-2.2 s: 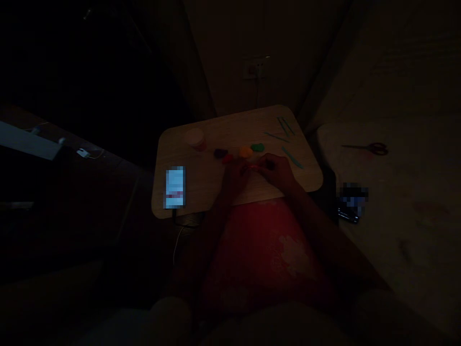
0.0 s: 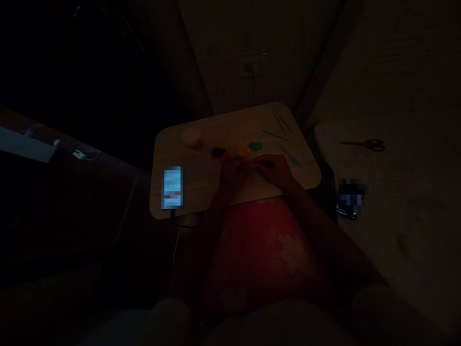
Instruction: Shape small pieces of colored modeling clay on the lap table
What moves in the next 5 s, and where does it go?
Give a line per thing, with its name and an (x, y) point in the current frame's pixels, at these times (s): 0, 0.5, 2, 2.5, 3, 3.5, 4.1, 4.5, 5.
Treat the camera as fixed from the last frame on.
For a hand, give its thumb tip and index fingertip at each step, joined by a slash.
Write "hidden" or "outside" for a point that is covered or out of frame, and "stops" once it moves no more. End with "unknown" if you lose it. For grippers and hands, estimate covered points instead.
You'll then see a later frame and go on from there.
pink clay piece: (250, 163) (251, 163) (252, 161) (263, 154) (260, 159) (258, 160) (254, 161) (251, 164) (248, 162)
left hand: (251, 165)/(251, 166) (248, 167)/(249, 159) (234, 166)/(234, 160) (239, 168)/(239, 161) (237, 167)/(239, 164) (238, 167)/(240, 166) (254, 174)/(259, 162) (249, 166)/(245, 164) (245, 162)/(239, 158)
right hand: (251, 166)/(252, 165) (256, 162)/(255, 163) (263, 159)/(261, 154) (265, 151)/(264, 151) (267, 157)/(260, 152) (258, 164)/(260, 153) (261, 159)/(260, 157) (260, 157)/(259, 160) (252, 159)/(254, 156)

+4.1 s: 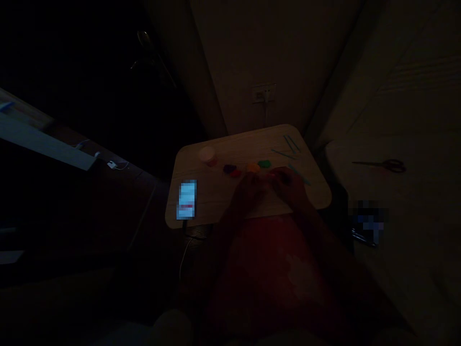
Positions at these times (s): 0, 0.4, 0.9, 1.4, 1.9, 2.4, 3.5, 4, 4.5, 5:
left hand: (264, 190)/(269, 179) (259, 183)/(256, 180) (256, 178)/(250, 175) (257, 178)/(253, 178) (259, 179)/(254, 180) (258, 179)/(255, 178) (261, 181)/(259, 182) (258, 176)/(256, 178) (261, 183)/(255, 177) (261, 182)/(253, 177)
right hand: (271, 177)/(271, 175) (270, 175)/(270, 177) (263, 176)/(264, 173) (260, 179)/(263, 176) (260, 180)/(261, 178) (262, 180)/(262, 178) (261, 181)/(263, 179) (261, 180)/(263, 177) stops

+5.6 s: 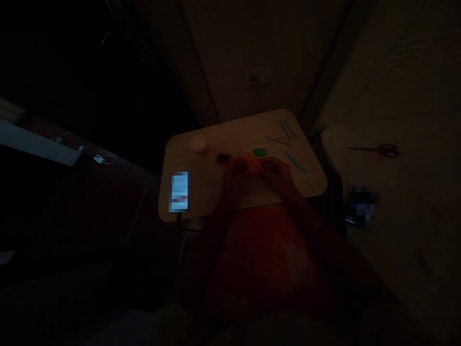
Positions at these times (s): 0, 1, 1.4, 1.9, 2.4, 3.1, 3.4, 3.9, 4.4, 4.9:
pink clay piece: (254, 167) (256, 170) (255, 169) (266, 165) stops
red clay piece: (229, 163) (229, 163) (229, 163) (229, 163) (230, 163) (229, 163) (233, 165) (245, 174) (247, 177) (248, 177)
left hand: (251, 171)/(245, 163) (258, 175)/(252, 167) (258, 174)/(250, 164) (246, 168)/(243, 167) (235, 170)/(232, 163) (233, 163)/(231, 162) (229, 163)/(230, 162) (241, 169)/(241, 177) (248, 172)/(248, 182) (247, 171)/(252, 180)
right hand: (256, 170)/(257, 164) (258, 168)/(259, 166) (258, 167)/(261, 166) (274, 161)/(271, 161) (276, 164)/(269, 165) (287, 159)/(282, 159) (279, 162)/(274, 162) (243, 177)/(249, 182) (250, 173)/(253, 183) (246, 178)/(251, 186)

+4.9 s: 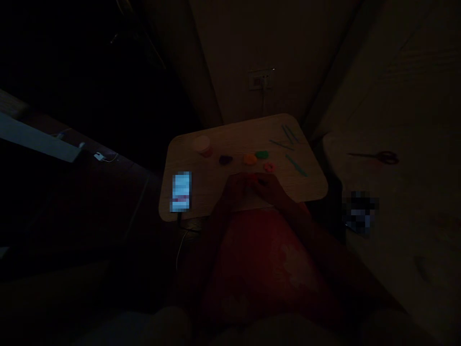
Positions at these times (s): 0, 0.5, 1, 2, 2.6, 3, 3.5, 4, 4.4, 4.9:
left hand: (249, 173)/(253, 182) (251, 175)/(253, 178) (250, 176)/(251, 187) (238, 169)/(245, 181) (252, 175)/(250, 179) (249, 174)/(249, 174) (251, 176)/(248, 175) (250, 177)/(243, 180) (254, 177)/(251, 184) (254, 179)/(252, 189)
right hand: (248, 180)/(252, 188) (255, 174)/(253, 184) (251, 177)/(250, 181) (255, 176)/(256, 176) (258, 178)/(256, 173) (259, 175)/(255, 170) (259, 171)/(254, 168) (251, 178)/(248, 177) (252, 177)/(252, 186) (252, 176)/(255, 189)

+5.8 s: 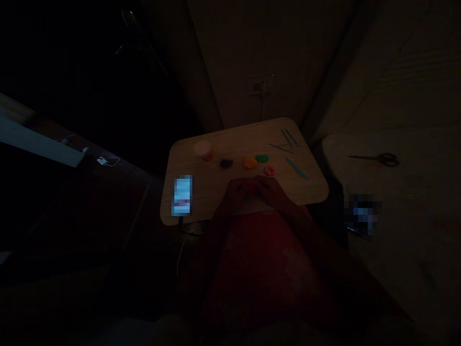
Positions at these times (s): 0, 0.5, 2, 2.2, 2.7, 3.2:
red clay piece: (253, 183) (251, 181) (240, 153) stops
green clay piece: (261, 159) (261, 159) (260, 157) (258, 146) (242, 173) (241, 176)
dark purple clay piece: (226, 163) (226, 163) hidden (226, 164) (233, 180) hidden
left hand: (252, 181)/(252, 192) (249, 177)/(252, 186) (228, 166)/(230, 154) (233, 167)/(228, 156) (236, 176)/(236, 174) unknown
right hand: (251, 181)/(254, 192) (255, 178)/(254, 186) (260, 157)/(258, 155) (258, 152)/(255, 148) (243, 176)/(242, 181) (242, 179)/(238, 169)

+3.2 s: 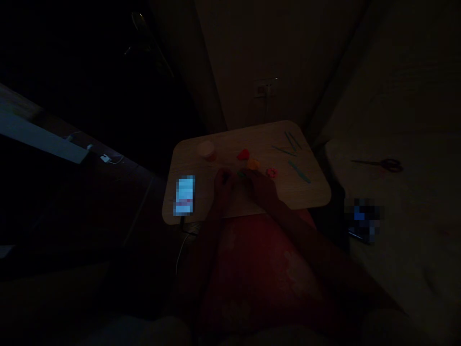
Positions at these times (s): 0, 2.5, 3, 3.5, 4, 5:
green clay piece: (243, 177) (223, 175) stops
dark purple clay piece: hidden (198, 145) (233, 161) (243, 175) (253, 173) (246, 179)
right hand: (244, 180)/(241, 171) (251, 178)/(249, 166) (248, 176)/(247, 168) (248, 174)/(247, 172) (250, 171)/(248, 172) (248, 178)/(247, 173)

